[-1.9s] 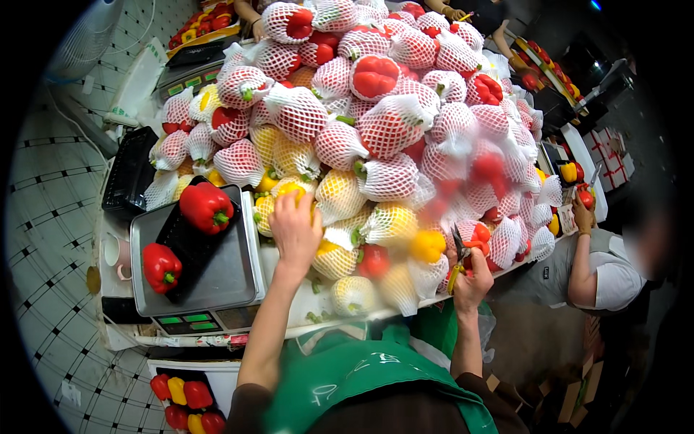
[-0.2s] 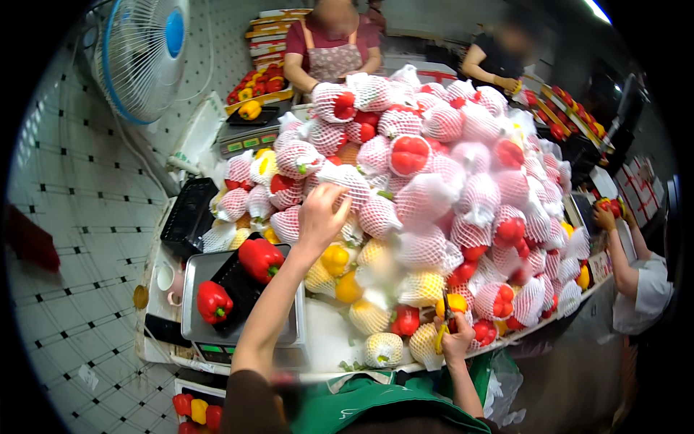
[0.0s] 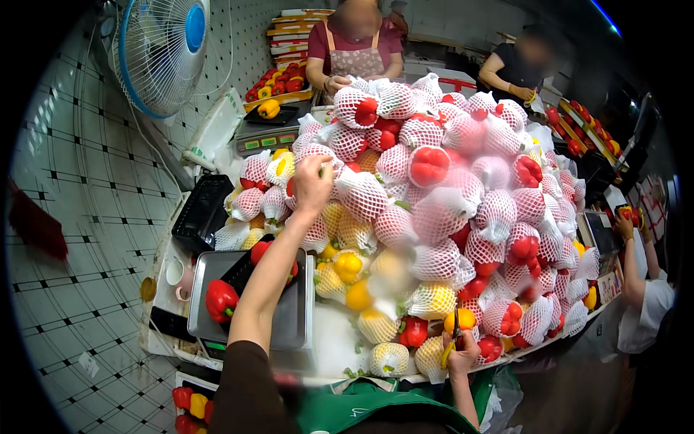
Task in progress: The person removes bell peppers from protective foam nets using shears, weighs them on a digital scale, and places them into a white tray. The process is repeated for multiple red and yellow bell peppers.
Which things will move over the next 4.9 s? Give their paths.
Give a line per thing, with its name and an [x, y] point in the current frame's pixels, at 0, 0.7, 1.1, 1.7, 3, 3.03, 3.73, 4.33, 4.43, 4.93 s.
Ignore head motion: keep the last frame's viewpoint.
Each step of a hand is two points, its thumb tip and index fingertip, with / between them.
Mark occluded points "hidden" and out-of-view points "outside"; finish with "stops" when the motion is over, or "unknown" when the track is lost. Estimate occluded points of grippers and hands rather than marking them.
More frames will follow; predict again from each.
shears with yellow and orange handles: [452, 339] [457, 354] [451, 347] [452, 348] [443, 351] [442, 354] [438, 324] [441, 321] [432, 315] [423, 327]
yellow bell pepper: [281, 166] [283, 161] [282, 159] [281, 168] [351, 269] [361, 275] [406, 300] [387, 304] [370, 302] [352, 331]
white foam net: [281, 168] [286, 166] [286, 165] [278, 179] [386, 339] [422, 361] [422, 361] [422, 361] [422, 361] hidden
left hand: [324, 164]/[325, 160] [296, 178]/[291, 155] [295, 174]/[284, 155] [280, 169]/[271, 163] [314, 265]/[351, 249] [324, 270]/[360, 255] [376, 288]/[402, 283] [361, 298]/[377, 291] [357, 304]/[355, 283] [356, 334]/[344, 301]
right hand: [445, 334]/[453, 339] [451, 343]/[455, 349] [449, 344]/[453, 347] [449, 347]/[453, 345] [432, 344]/[449, 337] [428, 345]/[448, 335] [437, 337]/[456, 327] [443, 329]/[454, 330] [434, 329]/[447, 327] [379, 361]/[365, 315]

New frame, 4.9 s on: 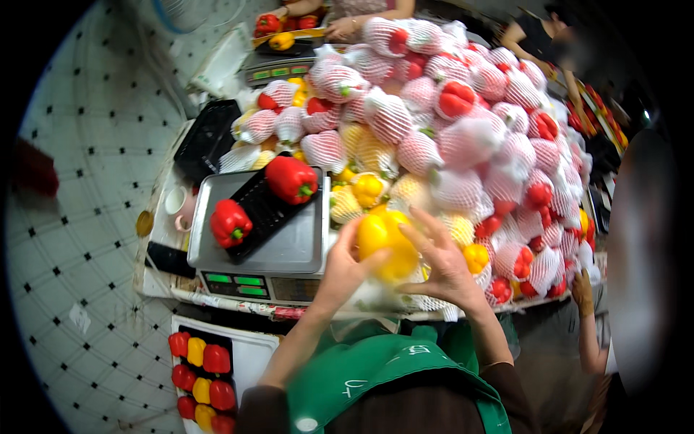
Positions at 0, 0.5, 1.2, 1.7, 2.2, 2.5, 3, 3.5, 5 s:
yellow bell pepper: [386, 245] [262, 201] [236, 218] [236, 218] [236, 218] [236, 218] [236, 218] [244, 214] [243, 208]
small red bell pepper: [230, 222] [229, 214] [206, 236] [206, 236] [206, 236] [206, 236] [206, 236] [212, 230] [210, 223]
large red bell pepper: [291, 179] [291, 179] [291, 179] [291, 179] [291, 179] [291, 179] [291, 179] [286, 201] [285, 200]
black plastic tray: [264, 208] [264, 208] [264, 208] [270, 216] [256, 234] [255, 235] [255, 235] [255, 229] [250, 226]
left hand: [386, 251]/[371, 218] [249, 219]/[227, 204] [359, 225]/[357, 210] [302, 228]/[292, 223] [261, 248]/[260, 243] [173, 275]/[160, 266] [168, 243]/[177, 236] [210, 221]/[206, 218] [193, 205]/[203, 210]
right hand: [404, 287]/[400, 229] [290, 231]/[261, 179] [344, 172]/[342, 168] [334, 181]/[332, 164] [352, 201]/[350, 196] [371, 207]/[376, 214] [355, 210]/[351, 200] [295, 199]/[301, 179] [278, 208]/[299, 177]

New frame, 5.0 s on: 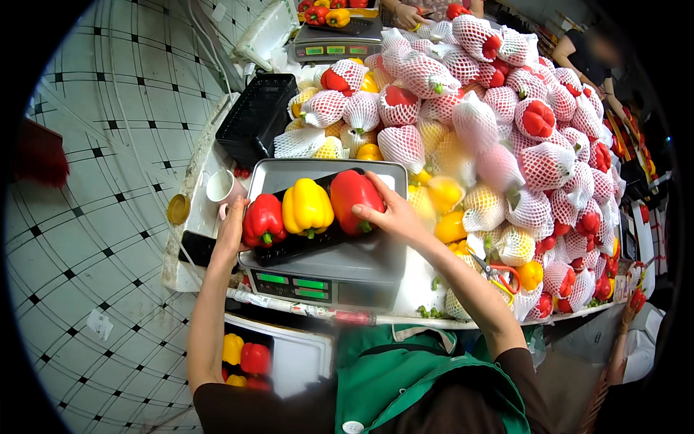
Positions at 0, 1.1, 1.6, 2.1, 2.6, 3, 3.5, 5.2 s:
yellow bell pepper: [307, 207] [426, 323] [352, 412] outside outside outside outside hidden
small red bell pepper: [264, 221] [371, 341] [337, 432] outside outside [220, 430] [220, 430] hidden
large red bell pepper: [356, 201] [480, 318] [371, 394] outside outside outside outside hidden
black plastic tray: [309, 226] [417, 304] [351, 406] outside outside outside outside hidden
left hand: [239, 198]/[247, 201] [391, 357]/[336, 328] [335, 432]/[317, 429] outside outside/[236, 433] outside unknown
right hand: [355, 212]/[369, 175] [467, 341]/[493, 283] [386, 391]/[362, 360] outside/[310, 417] outside outside outside [403, 360]/[372, 362]

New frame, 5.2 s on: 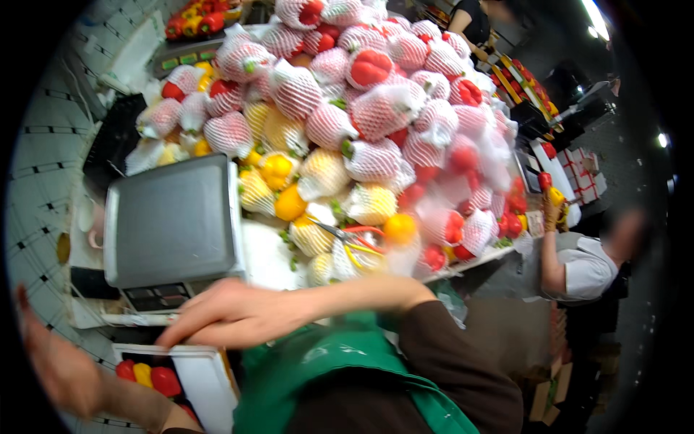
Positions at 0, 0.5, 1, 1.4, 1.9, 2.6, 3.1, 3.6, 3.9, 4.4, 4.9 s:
shears with yellow and orange handles: [351, 240] [349, 246] [357, 238] [372, 247] [349, 215] [325, 222] [320, 225] [318, 223] [327, 224] [309, 216] [313, 210]
black plastic tray: hidden [116, 137] [116, 137] [116, 137] [116, 137] [111, 136] [112, 138] [110, 135] [134, 125] [171, 231] [171, 231]
left hand: [55, 370]/[34, 327] [117, 150]/[111, 137] [114, 157]/[112, 164] [104, 157]/[102, 162] [111, 161]/[112, 162] [113, 158]/[115, 160] [115, 158]/[115, 158] [107, 149]/[107, 149] [101, 183]/[101, 172] [166, 135]/[168, 120] [180, 74]/[166, 67]
right hand: [198, 343]/[169, 348] [359, 250]/[360, 233] [359, 252]/[363, 235] [352, 249]/[364, 228] [337, 219]/[346, 203] [328, 234]/[340, 225] [325, 237]/[331, 224] [323, 238]/[331, 225] [325, 237]/[334, 222] [303, 230]/[314, 215] [301, 231]/[311, 209]

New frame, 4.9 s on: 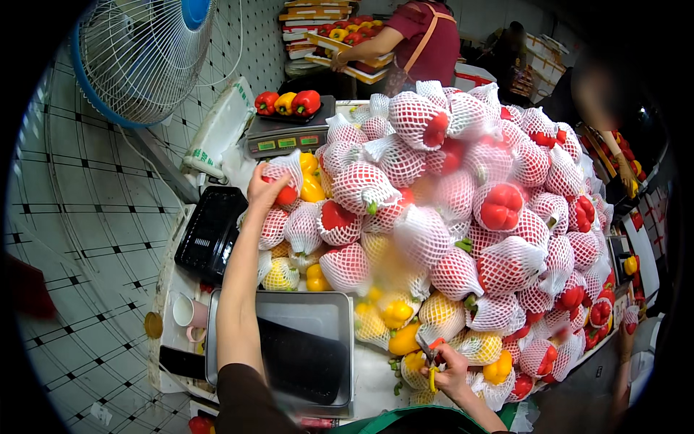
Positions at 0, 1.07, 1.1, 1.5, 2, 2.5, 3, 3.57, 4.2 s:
shears with yellow and orange handles: [430, 358] [429, 399] [428, 400] [433, 414] [423, 413] [412, 404] [447, 388] [467, 379] [436, 399]
orange-red bell pepper: [282, 180] [357, 409] [358, 409] [387, 397] [346, 374] [252, 344] [248, 349] stops
yellow bell pepper: [397, 311] [397, 311] [397, 311] [397, 311] [397, 311] [397, 311] [392, 300] [401, 330] [388, 393]
white foam net: [284, 171] [445, 342] [445, 342] hidden hidden hidden hidden hidden hidden
left hand: [290, 177]/[272, 162] [317, 387]/[361, 377] [319, 385]/[363, 378] outside/[366, 372] [319, 397]/[326, 348] [258, 343]/[234, 321] [403, 313]/[399, 288] [410, 341]/[391, 301] [383, 414]/[375, 362]
right hand: [414, 370]/[427, 351] [427, 417]/[431, 391] [426, 418]/[429, 392] [417, 409]/[417, 411] [406, 411]/[416, 410] [403, 413]/[405, 402] [437, 391]/[436, 396] [450, 385]/[457, 369] [424, 414]/[433, 398]

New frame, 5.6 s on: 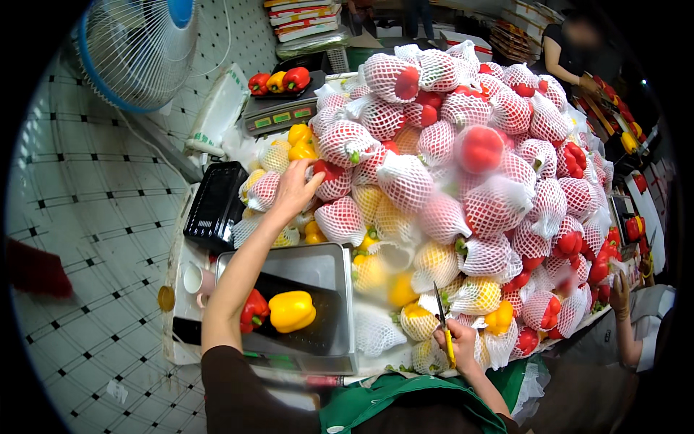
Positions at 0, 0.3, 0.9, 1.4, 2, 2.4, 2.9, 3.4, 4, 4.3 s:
shears with yellow and orange handles: [446, 329] [445, 324] [427, 284] [435, 305] [435, 316] [436, 320] [482, 366] outside [512, 399] [481, 346]
red bell pepper: [331, 178] [333, 179] [359, 249] [344, 286] [386, 318] [392, 319] [473, 356] [467, 424] hidden hidden
white foam net: [333, 184] [334, 188] [396, 259] [410, 326] hidden hidden hidden hidden hidden hidden
left hand: [324, 176]/[313, 165] [345, 185]/[333, 161] [369, 277]/[343, 215] [312, 294]/[342, 262] [355, 308]/[391, 306] [361, 312]/[395, 312] [460, 358]/[466, 324] [453, 378]/[462, 375] [422, 370]/[444, 346] [427, 366]/[442, 353]
right hand: [432, 334]/[442, 337] [432, 330]/[445, 335] [406, 288]/[419, 256] [427, 317]/[442, 296] [436, 328]/[450, 306] [436, 332]/[449, 313] [465, 368]/[481, 354] outside/[467, 433] [524, 392]/[519, 387] [474, 358]/[494, 346]

